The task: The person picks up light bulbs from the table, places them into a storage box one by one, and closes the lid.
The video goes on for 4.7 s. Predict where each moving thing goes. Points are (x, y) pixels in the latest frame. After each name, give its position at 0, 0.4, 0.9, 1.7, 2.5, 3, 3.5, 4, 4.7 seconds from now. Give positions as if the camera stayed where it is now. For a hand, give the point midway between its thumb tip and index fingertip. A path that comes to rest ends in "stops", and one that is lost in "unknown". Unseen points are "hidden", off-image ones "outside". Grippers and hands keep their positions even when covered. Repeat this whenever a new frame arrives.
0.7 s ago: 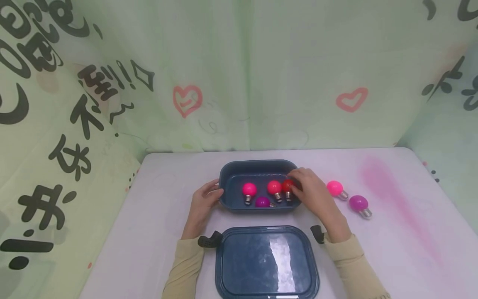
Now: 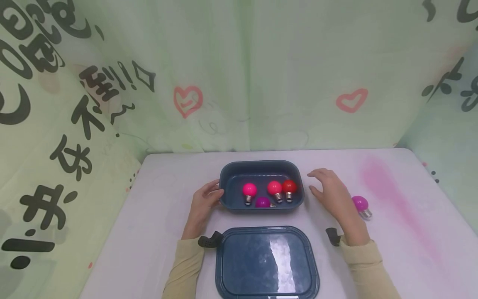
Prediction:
pink light bulb: (335, 190) (335, 190) (334, 189) (332, 188) (318, 180) (308, 180) (298, 180) (287, 182) (271, 186)
right hand: (315, 181) (326, 182) (333, 185) (334, 185) (320, 181) (311, 180) (302, 181) (290, 182) (273, 186)

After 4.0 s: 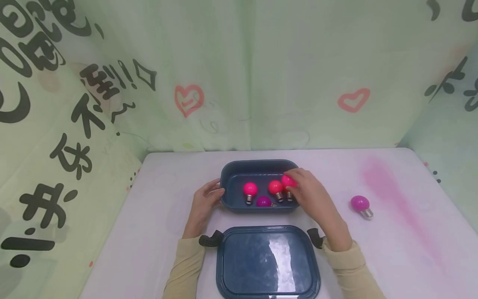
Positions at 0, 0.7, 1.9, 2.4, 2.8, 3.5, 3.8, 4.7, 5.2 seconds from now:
pink light bulb: (288, 181) (272, 186) (263, 188) stops
right hand: (291, 181) (274, 186) (266, 187) (264, 187) (265, 186) (276, 185) (283, 186) (313, 182) (329, 183)

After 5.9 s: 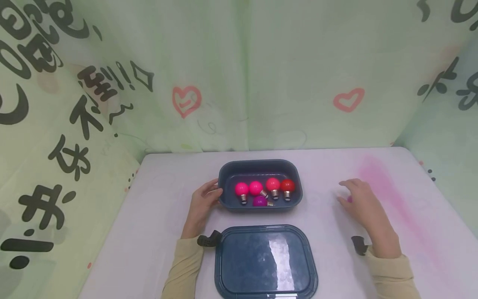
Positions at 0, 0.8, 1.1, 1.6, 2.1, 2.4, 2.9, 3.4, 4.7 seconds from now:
purple light bulb: (350, 200) (355, 201) (354, 201) (343, 193) (327, 190) (317, 189) (304, 186) (286, 186) (250, 185)
right hand: (343, 190) (353, 200) (352, 200) (342, 192) (326, 189) (318, 189) (305, 187) (289, 186) (253, 185)

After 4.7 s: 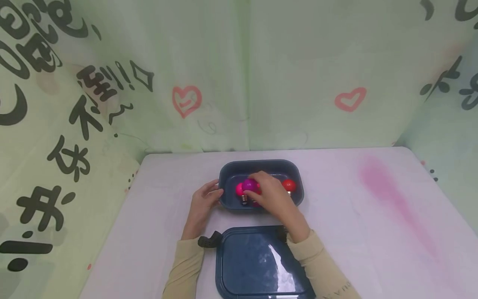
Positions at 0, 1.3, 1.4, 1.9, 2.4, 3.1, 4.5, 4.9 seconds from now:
left hand: (228, 184) (228, 184) (229, 183) (229, 183) (228, 185) (221, 191) (225, 224) (227, 231)
right hand: (254, 186) (250, 187) (250, 188) (252, 188) (255, 188) (278, 191) (311, 224) (309, 232)

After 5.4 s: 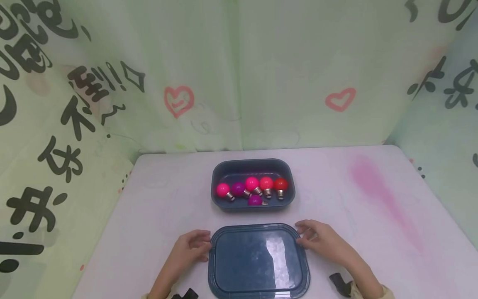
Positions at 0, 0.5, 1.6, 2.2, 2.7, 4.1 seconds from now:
dark blue box lid: (258, 261) (259, 260) (259, 258) (258, 248) (260, 245) (263, 226)
left hand: (219, 237) (220, 241) (220, 237) (218, 229) (218, 226) (217, 218)
right hand: (300, 233) (301, 236) (301, 234) (304, 230) (306, 227) (310, 217)

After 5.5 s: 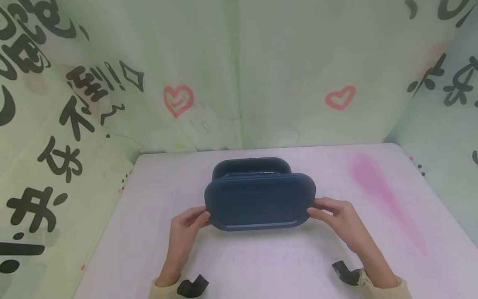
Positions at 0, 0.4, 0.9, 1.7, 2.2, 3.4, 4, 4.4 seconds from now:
dark blue box lid: (260, 202) (259, 204) (257, 201) (253, 188) (254, 183) stops
left hand: (218, 210) (218, 209) (218, 203) (217, 189) (219, 181) stops
right hand: (312, 205) (310, 203) (305, 195) (299, 182) (298, 177) stops

